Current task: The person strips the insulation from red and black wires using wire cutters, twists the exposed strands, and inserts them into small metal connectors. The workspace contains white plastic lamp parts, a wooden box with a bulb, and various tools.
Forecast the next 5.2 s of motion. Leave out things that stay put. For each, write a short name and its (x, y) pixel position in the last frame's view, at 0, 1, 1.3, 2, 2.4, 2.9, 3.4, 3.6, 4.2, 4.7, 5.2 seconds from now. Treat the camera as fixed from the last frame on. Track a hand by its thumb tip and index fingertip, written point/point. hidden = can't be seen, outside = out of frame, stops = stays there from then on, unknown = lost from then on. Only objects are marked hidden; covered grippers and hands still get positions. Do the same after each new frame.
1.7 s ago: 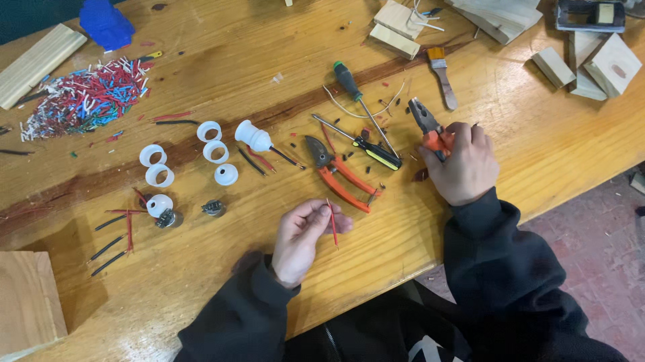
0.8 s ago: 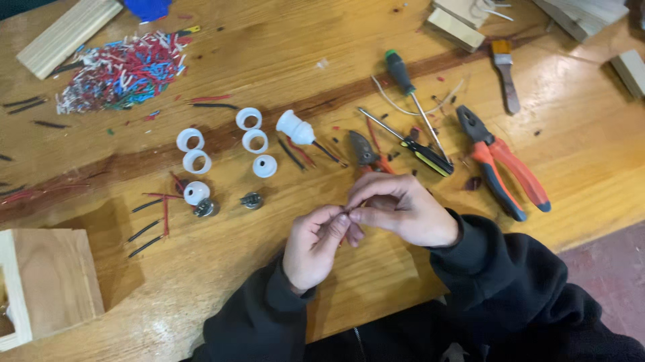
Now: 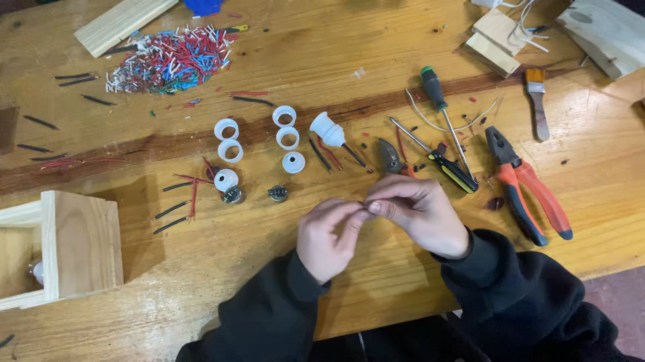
short red wire: (364, 207) (345, 199) (342, 200) (229, 244) (187, 213) (186, 188) (196, 200) stops
metal lamp connector: (278, 193) (278, 193) (278, 193) (278, 193) (278, 193) (278, 193) (278, 193) (278, 193) (317, 190) (294, 199) (278, 188)
left hand: (365, 210)/(366, 209) (326, 194)/(331, 188) (325, 200)/(330, 195) (211, 257)/(211, 254) (174, 229)/(176, 222) (176, 199)/(176, 203) (247, 212)/(245, 212) (272, 203)/(262, 182) (324, 195)/(321, 179) (297, 205)/(294, 185) (281, 192)/(273, 173)
right hand: (369, 205)/(364, 205) (343, 207)/(346, 204) (341, 205)/(342, 207) (236, 256)/(236, 259) (248, 270)/(244, 262) (250, 273)/(247, 273) (294, 222)/(296, 230) (322, 208)/(320, 214) (367, 179)/(369, 184) (361, 184)/(363, 186) (333, 203)/(327, 197)

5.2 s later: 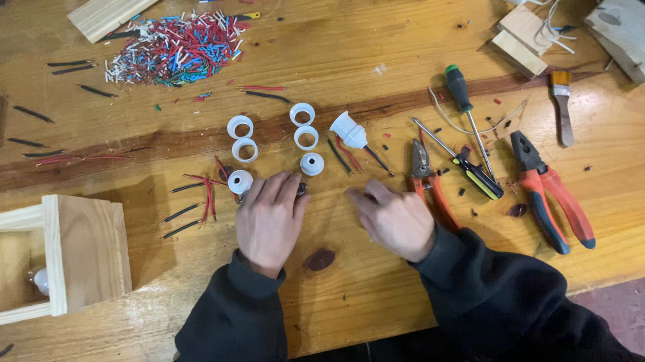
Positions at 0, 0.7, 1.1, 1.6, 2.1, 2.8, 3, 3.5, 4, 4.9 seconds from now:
short black wire: (339, 156) (342, 155) (344, 157) (337, 201) (331, 201) (345, 212) (346, 213) (346, 213) (349, 213) (351, 221)
white lamp socket with wires: (349, 131) (349, 131) (349, 131) (349, 131) (349, 131) (351, 126) (364, 119) (370, 110) (362, 109) (362, 109)
left hand: (307, 195)/(299, 175) (370, 235)/(345, 245) (365, 228)/(348, 238) (340, 209)/(341, 201) (338, 203)/(339, 210) (349, 216)/(350, 219) (349, 216)/(350, 220) (350, 217)/(348, 218) (350, 217)/(353, 220) (341, 209)/(343, 205)
right hand: (361, 208)/(354, 201) (358, 173)/(367, 179) (364, 168)/(366, 169) (367, 214)/(364, 212) (386, 186)/(386, 185) (355, 135)/(365, 124) (375, 121)/(377, 118) (367, 126)/(383, 123) (376, 148)/(380, 128) (364, 231)/(355, 230)

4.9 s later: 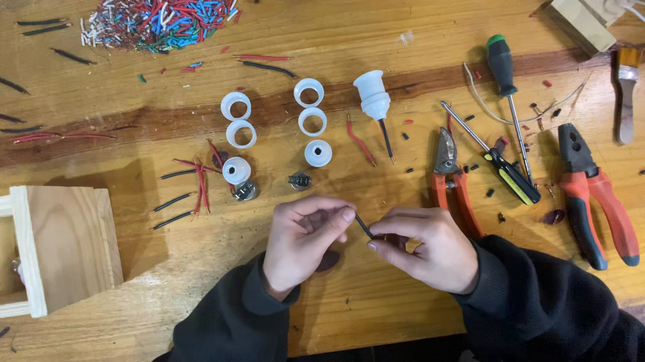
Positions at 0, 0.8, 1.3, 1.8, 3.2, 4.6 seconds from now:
short black wire: (362, 224) (344, 205) (348, 231) (340, 233) (347, 239) (369, 228)
left hand: (351, 212)/(353, 206) (318, 189)/(323, 187) (375, 239)/(380, 236) (366, 239)/(367, 234) (364, 241)/(369, 241) (367, 229)/(371, 229)
right hand: (376, 240)/(365, 238) (375, 233)/(369, 226) (389, 232)/(384, 225) (390, 241)/(382, 233) (392, 243)/(389, 236) (382, 220)/(375, 229)

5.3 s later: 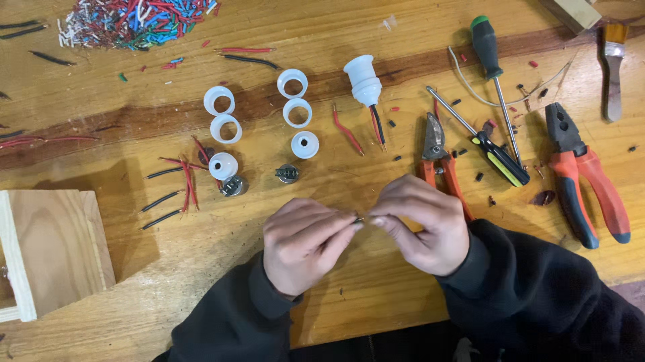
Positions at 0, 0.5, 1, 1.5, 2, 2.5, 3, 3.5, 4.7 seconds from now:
short black wire: (357, 219) (354, 220) (357, 226) (384, 192) (402, 184) (400, 184) (394, 203) (391, 210) (393, 205)
metal lamp connector: (287, 174) (287, 174) (287, 174) (289, 173) (333, 203) (355, 217) stops
left hand: (352, 220)/(358, 216) (347, 222)/(353, 214) (357, 232)/(364, 225) (297, 193)/(281, 161) (345, 215)/(335, 187) (364, 225)/(355, 205) (363, 222)/(359, 205) (364, 224)/(358, 203) (363, 225)/(357, 198)
right hand: (374, 210)/(369, 220) (359, 234)/(361, 227) (356, 238)/(361, 227) (391, 198)/(380, 189) (401, 188)/(388, 190) (394, 195)/(387, 183) (384, 209)/(382, 197) (376, 213)/(376, 207) (379, 211)/(374, 203)

